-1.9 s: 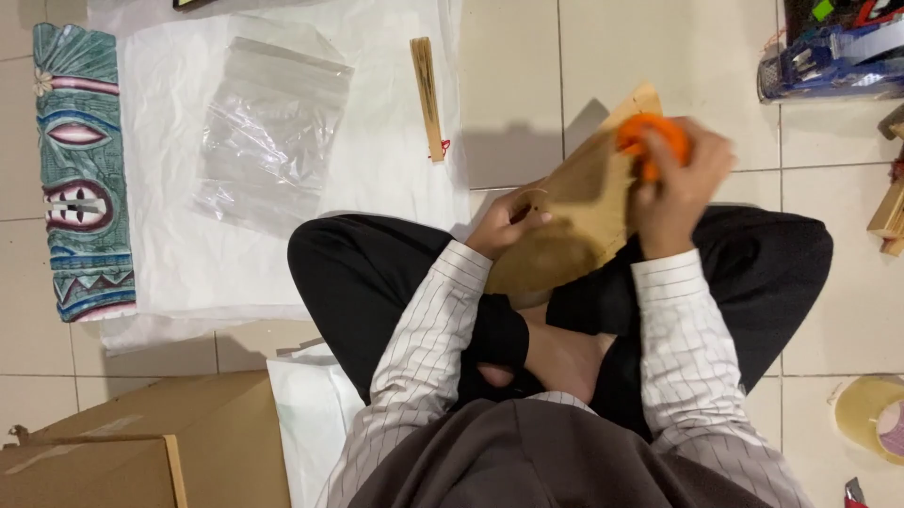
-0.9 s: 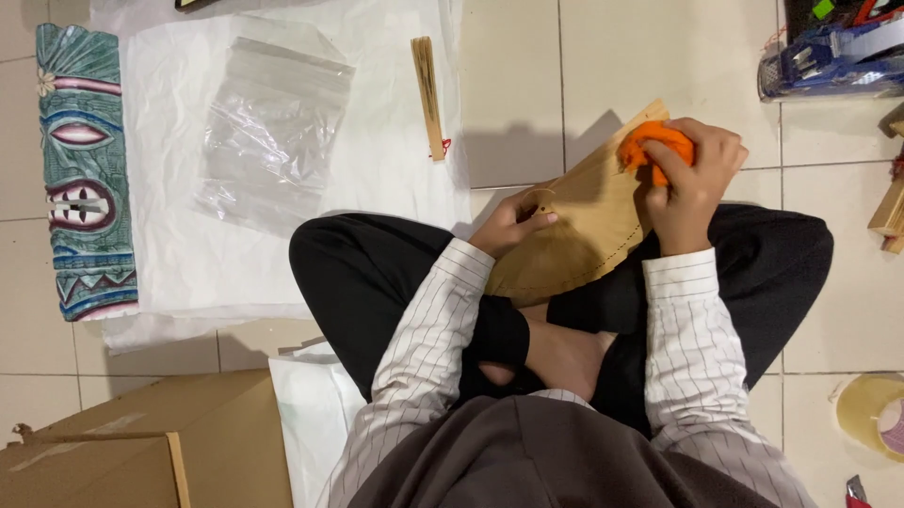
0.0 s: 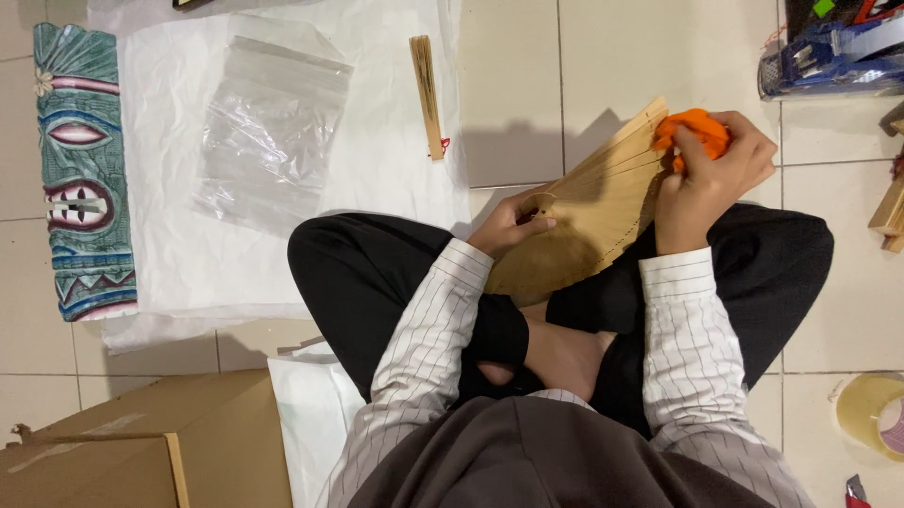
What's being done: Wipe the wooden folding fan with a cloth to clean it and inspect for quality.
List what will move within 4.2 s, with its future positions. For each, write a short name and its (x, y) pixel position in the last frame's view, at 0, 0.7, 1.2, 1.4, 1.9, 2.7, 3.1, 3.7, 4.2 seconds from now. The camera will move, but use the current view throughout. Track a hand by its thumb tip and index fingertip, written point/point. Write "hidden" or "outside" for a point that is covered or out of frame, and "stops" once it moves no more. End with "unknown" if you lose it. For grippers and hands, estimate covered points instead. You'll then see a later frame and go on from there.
wooden folding fan with butterfly print: (588, 214) (605, 203) (571, 165) (528, 133) (543, 113) (517, 117) (515, 112) (507, 112) (502, 111)
orange cloth: (691, 137) (725, 137) (678, 140) (671, 138) (573, 201) (546, 201) (536, 205) (527, 213) (542, 218)
left hand: (554, 222)/(554, 208) (542, 218)/(518, 229) (530, 201)/(526, 198) (493, 172)/(480, 156) (522, 203)/(538, 160) (512, 178)/(525, 146) (510, 178)/(514, 144) (508, 190)/(504, 146) (512, 184)/(488, 145)
right hand: (691, 161)/(670, 128) (725, 138)/(743, 130) (690, 149)/(684, 138) (684, 146)/(684, 134) (562, 190)/(572, 179) (549, 186)/(552, 188) (531, 193)/(536, 194) (525, 205)/(525, 212) (539, 209)/(537, 213)

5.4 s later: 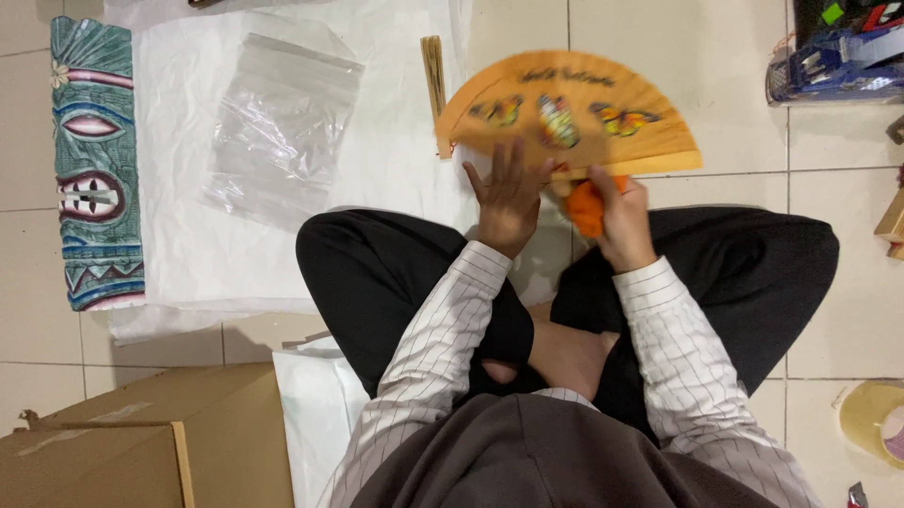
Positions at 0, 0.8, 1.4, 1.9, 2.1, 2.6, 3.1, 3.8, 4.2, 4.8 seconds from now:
wooden folding fan with butterfly print: (568, 113) (541, 123) (524, 118) (491, 116) (489, 116) (504, 120) (498, 119) (505, 118) (493, 116) (551, 122)
orange cloth: (590, 205) (603, 196) (570, 197) (534, 212) (573, 187) (550, 197) (559, 187) (560, 188) (541, 215) (582, 200)
left hand: (537, 183)/(553, 163) (545, 171)/(532, 161) (544, 182)/(521, 165) (515, 171)/(502, 156) (516, 167)/(502, 151) (529, 167)/(509, 149) (524, 167)/(514, 153) (524, 171)/(515, 155) (515, 171)/(502, 154) (559, 188)/(540, 164)
right hand: (594, 162)/(593, 185) (599, 162)/(599, 175) (565, 178)/(566, 184) (524, 212)/(527, 209) (569, 182)/(570, 182) (542, 194)/(545, 191) (555, 186)/(559, 182) (553, 184)/(557, 179) (539, 211)/(536, 204) (583, 158)/(581, 180)

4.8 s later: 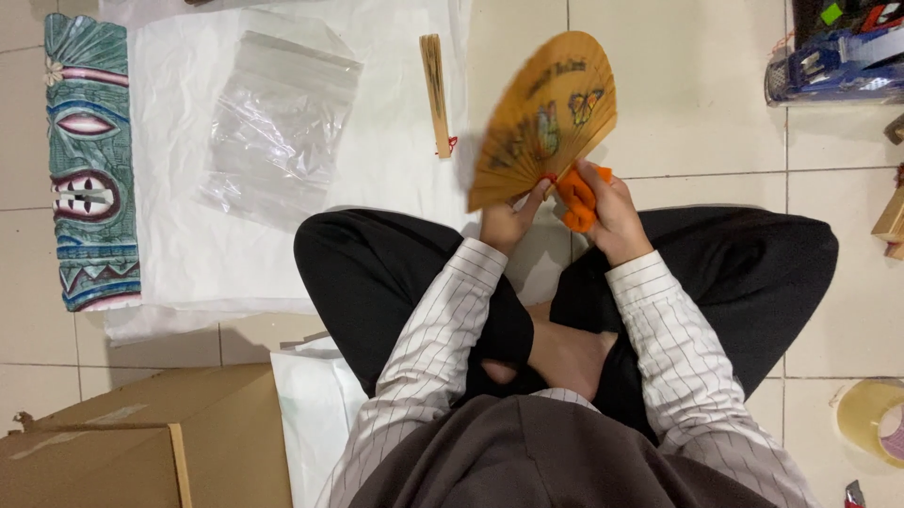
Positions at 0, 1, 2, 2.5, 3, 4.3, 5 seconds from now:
wooden folding fan with butterfly print: (547, 120) (628, 172) (497, 108) (515, 111) (515, 110) (539, 113) (534, 113)
orange cloth: (578, 198) hidden (533, 209) (564, 192) (561, 202) (565, 199) (551, 203)
left hand: (554, 186)/(535, 162) (558, 195)/(534, 173) (493, 158)/(455, 145) (479, 158)/(474, 149) (502, 158)/(493, 150) (488, 159)/(492, 146) (509, 157)/(492, 139)
right hand: (578, 156)/(577, 178) (563, 181)/(567, 194) (520, 210)/(517, 188) (571, 181)/(570, 168) (559, 179)/(558, 178) (557, 202)/(563, 179) (542, 180)/(545, 184)

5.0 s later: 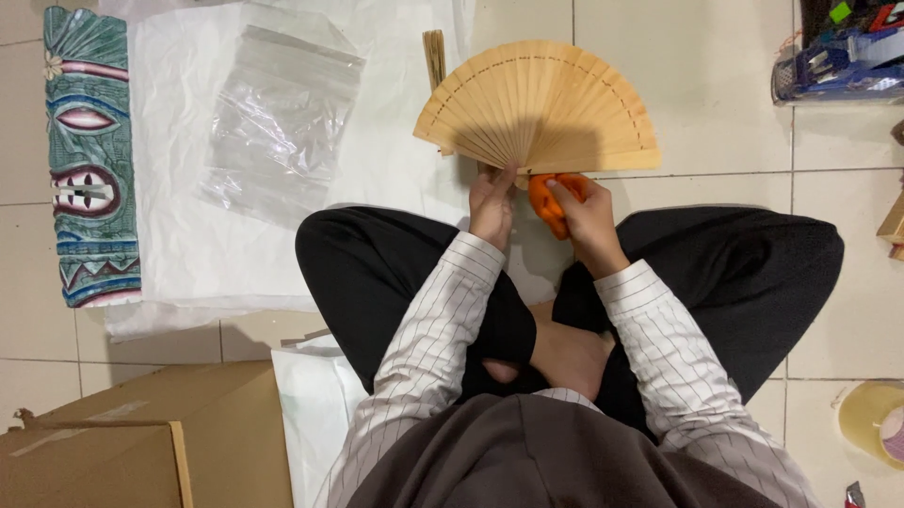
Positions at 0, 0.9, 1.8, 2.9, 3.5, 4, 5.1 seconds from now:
wooden folding fan with butterfly print: (540, 110) (528, 103) (487, 110) (487, 112) (488, 113) (493, 108) (514, 103)
orange cloth: (555, 200) (551, 195) (575, 171) (568, 173) (529, 195) (541, 200) (616, 145)
left hand: (514, 154)/(497, 136) (521, 159)/(496, 142) (511, 150)/(504, 140) (507, 163)/(499, 150) (514, 159)/(509, 152) (507, 159)/(496, 144) (523, 162)/(505, 136)
right hand: (547, 177)/(550, 182) (548, 174)/(552, 178) (582, 161)/(574, 170) (562, 174)/(563, 173) (524, 203)/(519, 189) (542, 202)/(535, 195) (616, 174)/(617, 150)

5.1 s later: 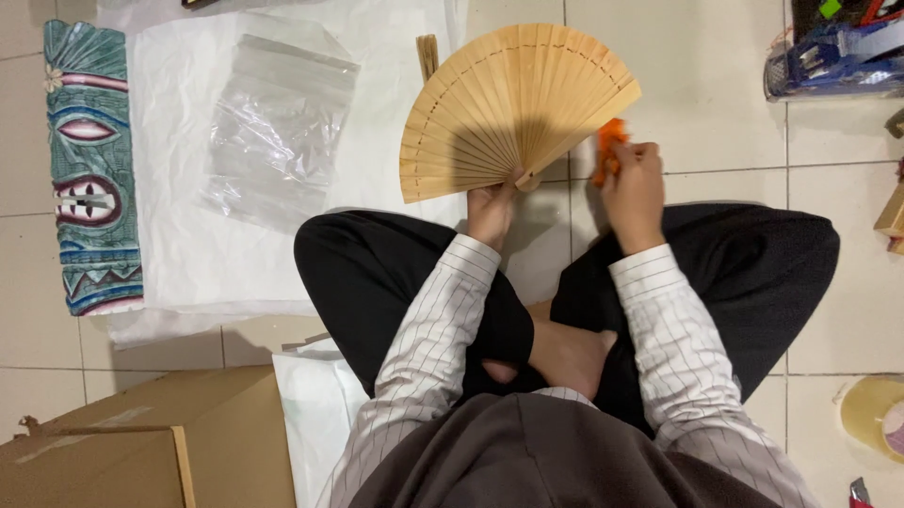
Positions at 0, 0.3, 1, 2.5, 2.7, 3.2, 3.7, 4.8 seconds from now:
wooden folding fan with butterfly print: (508, 107) (492, 105) (588, 97) (503, 119) (505, 120) (510, 123) (513, 125) (521, 129)
orange cloth: (609, 148) (622, 149) (630, 185) stops
left hand: (519, 165)/(500, 140) (509, 164)/(487, 144) (557, 201)/(551, 160) (506, 161)/(495, 138) (517, 166)/(502, 139) (519, 170)/(503, 145) (518, 170)/(503, 142) (532, 181)/(515, 155)
right hand: (612, 175)/(612, 151) (596, 178)/(627, 146) (607, 158)/(599, 139) (627, 119)/(633, 106) (624, 127)/(636, 102) (651, 124)/(643, 111) (635, 141)/(644, 120) (641, 129)/(646, 127)

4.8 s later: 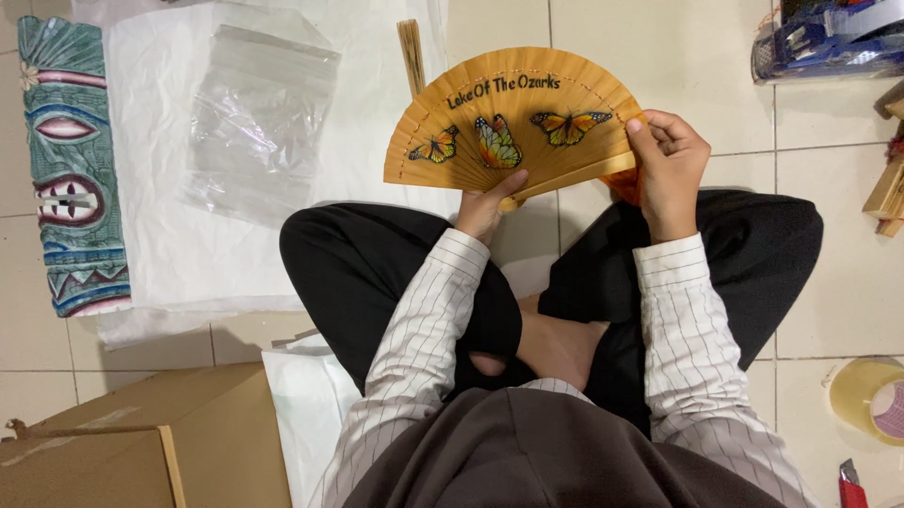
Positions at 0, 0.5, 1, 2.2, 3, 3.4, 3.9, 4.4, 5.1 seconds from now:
left hand: (523, 173)/(506, 146) (527, 175)/(512, 149) (534, 183)/(522, 156) (510, 167)/(492, 135) (520, 177)/(507, 148) (521, 177)/(505, 149) (526, 181)/(512, 154) (528, 178)/(510, 147) (523, 178)/(506, 147)
right hand: (632, 117)/(637, 115) (634, 118)/(644, 115) (635, 121)/(645, 120) (633, 160)/(640, 117) (642, 168)/(651, 140) (642, 167)/(656, 126) (637, 162)/(658, 127) (633, 142)/(654, 124) (635, 181)/(652, 127)

